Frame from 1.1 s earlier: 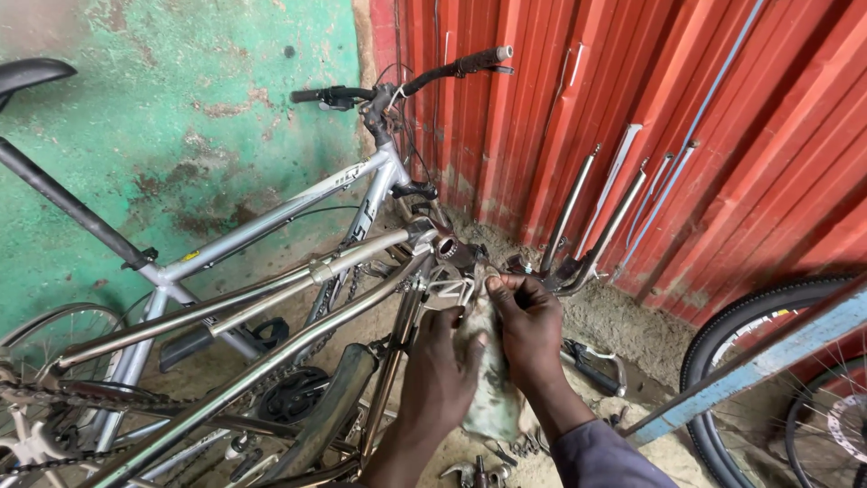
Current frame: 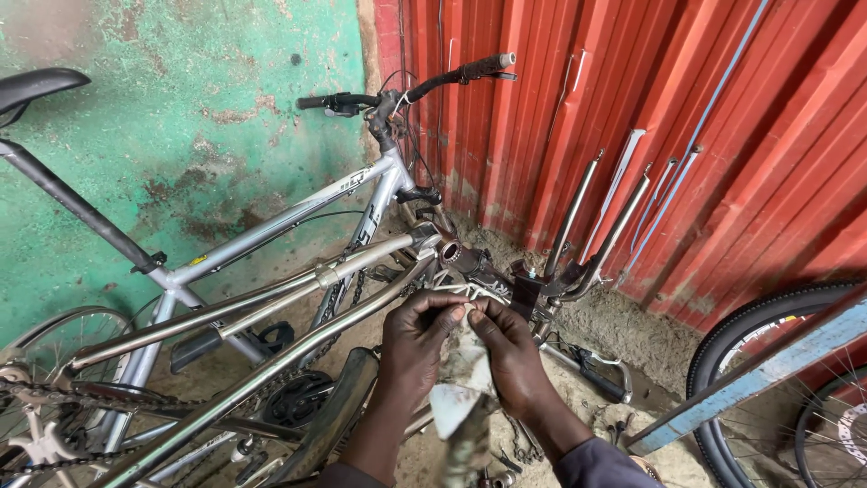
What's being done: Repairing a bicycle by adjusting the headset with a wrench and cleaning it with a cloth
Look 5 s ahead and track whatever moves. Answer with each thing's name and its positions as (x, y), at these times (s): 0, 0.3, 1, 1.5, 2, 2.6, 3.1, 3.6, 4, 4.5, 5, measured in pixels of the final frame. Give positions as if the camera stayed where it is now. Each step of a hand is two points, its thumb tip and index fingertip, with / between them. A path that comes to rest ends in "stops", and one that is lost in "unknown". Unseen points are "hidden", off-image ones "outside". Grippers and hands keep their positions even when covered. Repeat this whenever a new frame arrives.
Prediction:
stained white cloth: (463, 373) (465, 368) (461, 345) (463, 314) (447, 314) (450, 297) (476, 311) (496, 312) (492, 312) (473, 332) (453, 317)
left hand: (458, 313)/(463, 300) (459, 311)/(457, 309) (404, 299)/(411, 299) (412, 283)/(403, 269) (394, 278)/(403, 267) (381, 280)/(406, 271) (383, 281)/(403, 271) (383, 282)/(399, 274) (382, 285)/(397, 281) (388, 285)/(404, 277) (390, 284)/(406, 273)
right hand: (470, 315)/(454, 316) (469, 319)/(463, 320) (468, 275)/(470, 270) (468, 249)/(466, 247) (464, 249)/(464, 250) (460, 248)/(454, 240) (472, 264)/(448, 245) (463, 270)/(447, 260) (455, 276)/(453, 271) (488, 286)/(485, 284) (472, 252)/(464, 252)

